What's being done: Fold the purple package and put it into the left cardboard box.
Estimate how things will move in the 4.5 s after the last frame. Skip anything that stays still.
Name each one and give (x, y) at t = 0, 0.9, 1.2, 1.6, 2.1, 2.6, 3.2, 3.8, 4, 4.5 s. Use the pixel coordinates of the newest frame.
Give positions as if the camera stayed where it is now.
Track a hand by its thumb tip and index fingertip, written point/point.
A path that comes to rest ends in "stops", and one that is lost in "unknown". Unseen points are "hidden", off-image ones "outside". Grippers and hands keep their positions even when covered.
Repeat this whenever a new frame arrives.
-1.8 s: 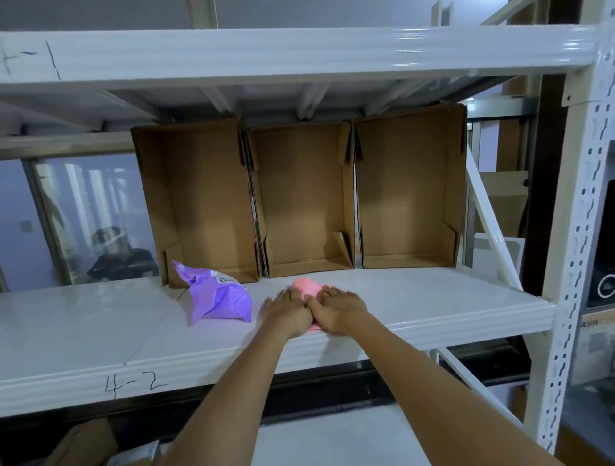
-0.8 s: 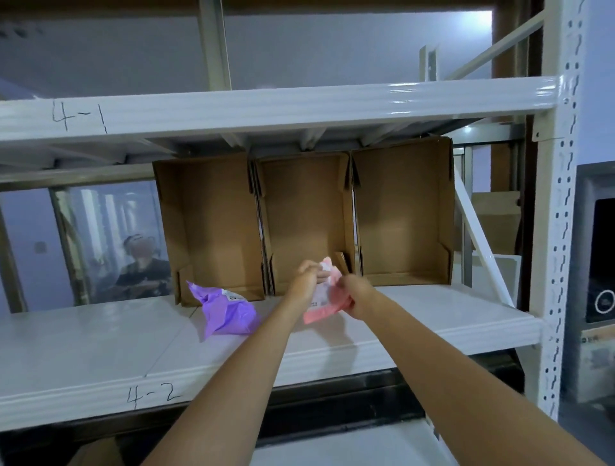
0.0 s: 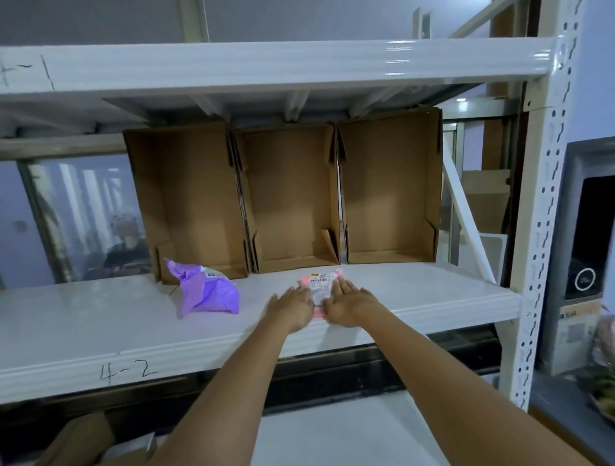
pink package: (321, 291) (337, 288) stops
purple package: (205, 290) (206, 288) (214, 280) (228, 287) (221, 298) (225, 293) (235, 295) (241, 300) (256, 308) (249, 312)
left hand: (311, 296)/(310, 284) (193, 314)/(185, 297) (204, 298)/(210, 300) (209, 293)/(210, 292) (168, 308)/(171, 303) (188, 270)/(201, 300) (195, 287)/(202, 280) (195, 308)/(199, 304) (227, 317)/(228, 327) (233, 263)/(235, 266)
right hand: (325, 298)/(334, 278) (221, 317)/(232, 295) (242, 303)/(244, 293) (278, 288)/(271, 287) (274, 304)/(279, 308) (254, 288)/(265, 294) (253, 251)/(255, 260) (267, 242)/(280, 244) (248, 279)/(253, 282) (256, 262)/(265, 268)

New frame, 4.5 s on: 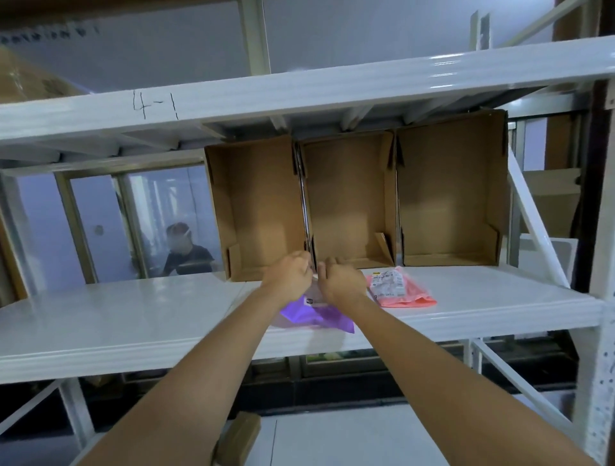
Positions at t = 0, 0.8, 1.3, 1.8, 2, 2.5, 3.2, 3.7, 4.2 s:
left hand: (305, 262)/(305, 265) (322, 301)/(311, 275) (322, 295)/(315, 278) (319, 296)/(318, 287) (319, 296)/(318, 286) (321, 299)/(315, 286) (300, 272)/(297, 277) (310, 286)/(307, 285) (311, 290)/(292, 285)
right hand: (323, 262)/(329, 268) (304, 286)/(311, 273) (306, 283)/(313, 276) (306, 282)/(314, 291) (307, 283)/(314, 285) (306, 285)/(314, 284) (324, 270)/(330, 275) (317, 286)/(323, 283) (314, 286)/(330, 282)

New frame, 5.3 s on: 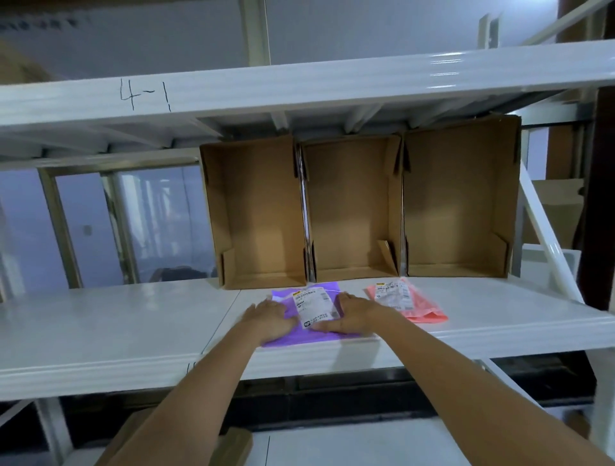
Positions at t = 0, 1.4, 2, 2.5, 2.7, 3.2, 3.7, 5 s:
purple package: (307, 314) (309, 316) (305, 312) (306, 315) (308, 315) (311, 317) (319, 313) (316, 320)
left hand: (298, 312)/(285, 308) (307, 310)/(296, 296) (303, 314)/(289, 299) (292, 317)/(269, 307) (292, 300)/(278, 300) (305, 289)/(316, 300) (318, 304)/(319, 311) (311, 296)/(304, 285)
right hand: (312, 319)/(336, 310) (307, 294)/(324, 293) (308, 306)/(320, 286) (317, 326)/(335, 296) (308, 304)/(322, 301) (292, 280)/(297, 310) (330, 267)/(312, 310) (319, 287)/(325, 283)

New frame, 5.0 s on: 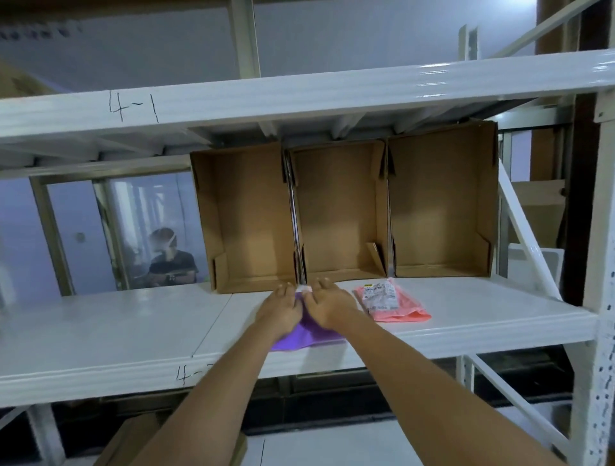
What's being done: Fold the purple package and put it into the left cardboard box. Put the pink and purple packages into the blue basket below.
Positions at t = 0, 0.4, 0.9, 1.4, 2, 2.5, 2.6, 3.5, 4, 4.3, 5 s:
purple package: (305, 322) (306, 321) (307, 322) (308, 324) (305, 322) (308, 324) (306, 325) (308, 317) (304, 316) (306, 317) (331, 303)
left hand: (300, 298)/(294, 288) (311, 308)/(303, 291) (308, 308)/(305, 296) (306, 310)/(300, 294) (298, 303)/(285, 305) (298, 303)/(303, 298) (299, 304)/(305, 301) (293, 291)/(287, 294) (289, 315)/(276, 305) (287, 307)/(265, 299) (327, 293)/(324, 303)
right hand: (307, 289)/(314, 285) (301, 303)/(305, 292) (300, 301)/(307, 299) (301, 302)/(312, 295) (302, 296)/(326, 301) (296, 297)/(297, 296) (296, 297)/(298, 299) (304, 304)/(315, 301) (318, 318)/(330, 301) (318, 306)/(328, 304) (340, 294)/(344, 298)

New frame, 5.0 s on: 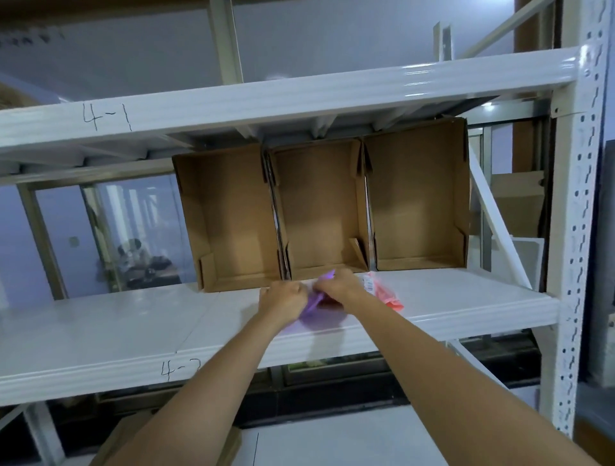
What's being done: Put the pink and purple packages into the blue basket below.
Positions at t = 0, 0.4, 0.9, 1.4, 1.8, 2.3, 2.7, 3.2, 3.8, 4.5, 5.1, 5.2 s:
pink package: (375, 292) (364, 293) (348, 258) (311, 299) (317, 297) (317, 294) (303, 310) (304, 353) (330, 452) outside outside outside
purple package: (309, 297) (320, 306) (314, 305) (313, 309) (319, 305) (326, 304) (317, 321) (317, 365) outside outside outside outside
left hand: (305, 288)/(304, 297) (314, 298)/(309, 295) (283, 295)/(268, 296) (285, 295)/(284, 297) (305, 304)/(297, 299) (309, 303)/(309, 291) (302, 326)/(299, 312) (301, 380)/(302, 358) outside/(332, 462) outside outside outside
right hand: (317, 288)/(321, 291) (377, 296)/(388, 292) (367, 263)/(360, 266) (328, 295)/(333, 296) (329, 296)/(348, 295) (328, 297)/(335, 292) (317, 320)/(325, 310) (319, 370)/(327, 356) outside outside outside outside

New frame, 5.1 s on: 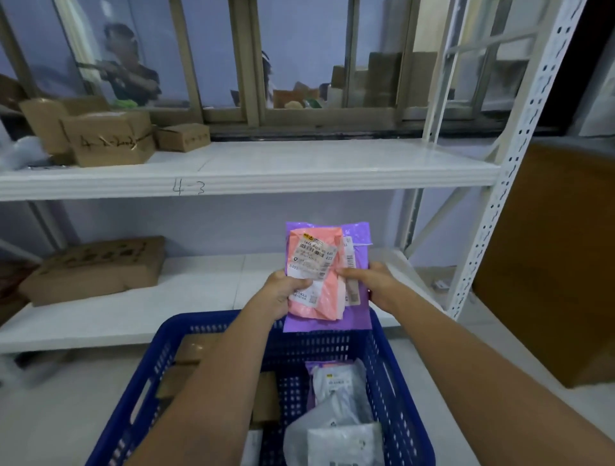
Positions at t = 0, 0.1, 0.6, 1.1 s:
pink package: (315, 272) (317, 291) (331, 367) (341, 436)
purple package: (328, 277) (329, 295) (341, 370) (346, 431)
left hand: (314, 286)/(313, 274) (316, 306)/(314, 294) (329, 381)/(327, 368) (328, 423)/(322, 412)
right hand: (333, 275)/(339, 268) (335, 296)/(340, 287) (346, 365)/(355, 353) (355, 420)/(368, 395)

